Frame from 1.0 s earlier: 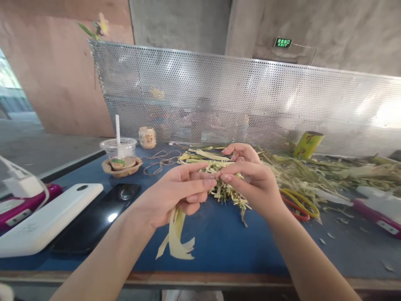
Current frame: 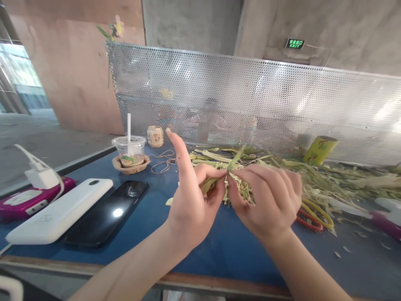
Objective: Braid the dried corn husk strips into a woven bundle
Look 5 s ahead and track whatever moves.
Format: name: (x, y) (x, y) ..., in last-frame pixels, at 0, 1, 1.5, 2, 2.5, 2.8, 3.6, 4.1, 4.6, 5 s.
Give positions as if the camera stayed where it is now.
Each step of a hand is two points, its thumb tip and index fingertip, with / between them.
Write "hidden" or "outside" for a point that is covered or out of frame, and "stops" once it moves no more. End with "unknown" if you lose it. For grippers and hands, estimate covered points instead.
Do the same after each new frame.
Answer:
braided corn husk strips: (219, 177) (218, 181) (224, 181) (226, 181) (231, 187) (226, 189) (221, 189) (218, 194) (227, 207) (224, 209)
left hand: (224, 180)/(165, 133) (223, 184)/(182, 133) (232, 186)/(187, 141) (227, 188)/(191, 138) (231, 191)/(250, 175) (232, 202)/(209, 152) (223, 178)/(180, 132) (220, 178)/(179, 135) (220, 185)/(189, 128) (218, 188)/(187, 126)
right hand: (232, 177)/(237, 175) (229, 181)/(234, 192) (233, 180)/(239, 190) (232, 182)/(239, 195) (237, 186)/(240, 196) (240, 187)/(240, 193) (228, 187)/(232, 179) (236, 184)/(230, 176) (235, 187)/(229, 182) (234, 186)/(226, 182)

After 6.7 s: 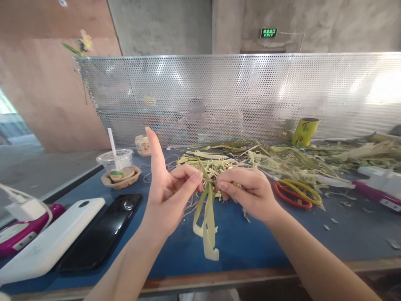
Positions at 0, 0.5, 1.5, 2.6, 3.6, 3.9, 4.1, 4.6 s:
braided corn husk strips: (207, 201) (213, 182) (208, 198) (234, 251) (229, 219) (229, 217) (232, 213) (222, 178)
left hand: (200, 174)/(148, 133) (206, 176)/(159, 136) (205, 180)/(179, 135) (227, 224)/(183, 139) (216, 196)/(154, 133) (213, 199)/(148, 136) (209, 194)/(163, 140) (207, 160)/(184, 116)
right hand: (220, 182)/(219, 195) (220, 177)/(213, 176) (214, 177)/(223, 165) (230, 236)/(196, 183) (226, 200)/(210, 154) (222, 193)/(218, 158) (222, 188)/(229, 161) (220, 159)/(212, 161)

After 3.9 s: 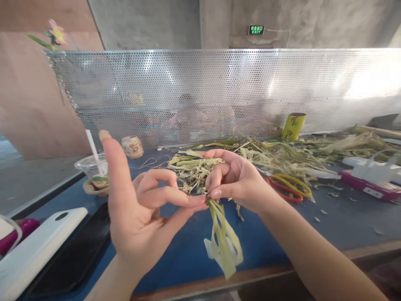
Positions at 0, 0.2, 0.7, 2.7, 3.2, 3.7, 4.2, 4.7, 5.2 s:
braided corn husk strips: (218, 224) (222, 219) (211, 180) (236, 219) (229, 201) (224, 205) (221, 193) (224, 191) (228, 202)
left hand: (201, 203)/(112, 137) (197, 199)/(140, 141) (194, 161)/(163, 112) unknown
right hand: (211, 197)/(206, 158) (211, 191)/(219, 161) (209, 159)/(201, 161) (234, 207)/(231, 205) (228, 195)/(228, 189) (223, 193)/(225, 192) (227, 184)/(230, 181) (226, 177)/(227, 178) (231, 189)/(224, 164)

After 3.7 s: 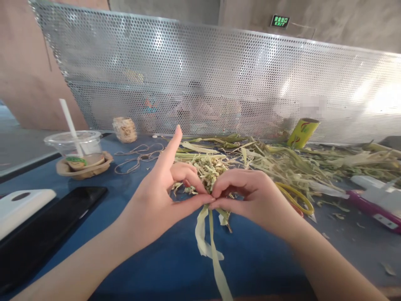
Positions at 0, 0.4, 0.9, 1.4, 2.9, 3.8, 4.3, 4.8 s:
braided corn husk strips: (209, 221) (207, 206) (211, 203) (212, 227) (211, 226) (207, 212) (201, 228) (199, 224)
right hand: (210, 203)/(213, 203) (217, 193)/(221, 190) (218, 183)/(218, 185) (221, 204)/(218, 165) (213, 201)/(214, 178) (218, 184)/(231, 151) unknown

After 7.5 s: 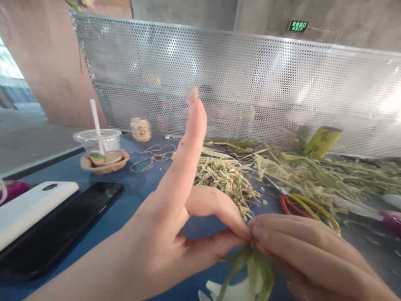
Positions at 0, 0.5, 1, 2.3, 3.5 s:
braided corn husk strips: hidden (238, 248) (235, 236) (232, 223) (251, 231)
left hand: (246, 227)/(170, 101) (240, 226)/(191, 113) (226, 221)/(228, 125) (221, 197)/(219, 132) (222, 199)/(266, 162)

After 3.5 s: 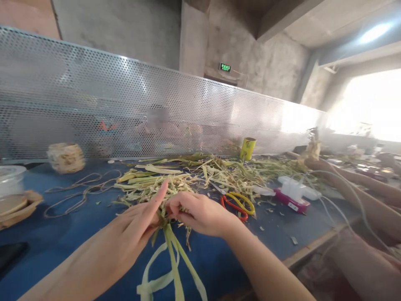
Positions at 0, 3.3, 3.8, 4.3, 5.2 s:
braided corn husk strips: (169, 239) (176, 217) (177, 217) (182, 214) (176, 210)
clear plastic cup with straw: (7, 189) hidden hidden outside outside
right hand: (181, 213)/(178, 217) (167, 203)/(170, 194) (167, 203)/(172, 196) (172, 197)/(177, 191) (181, 200)/(172, 206)

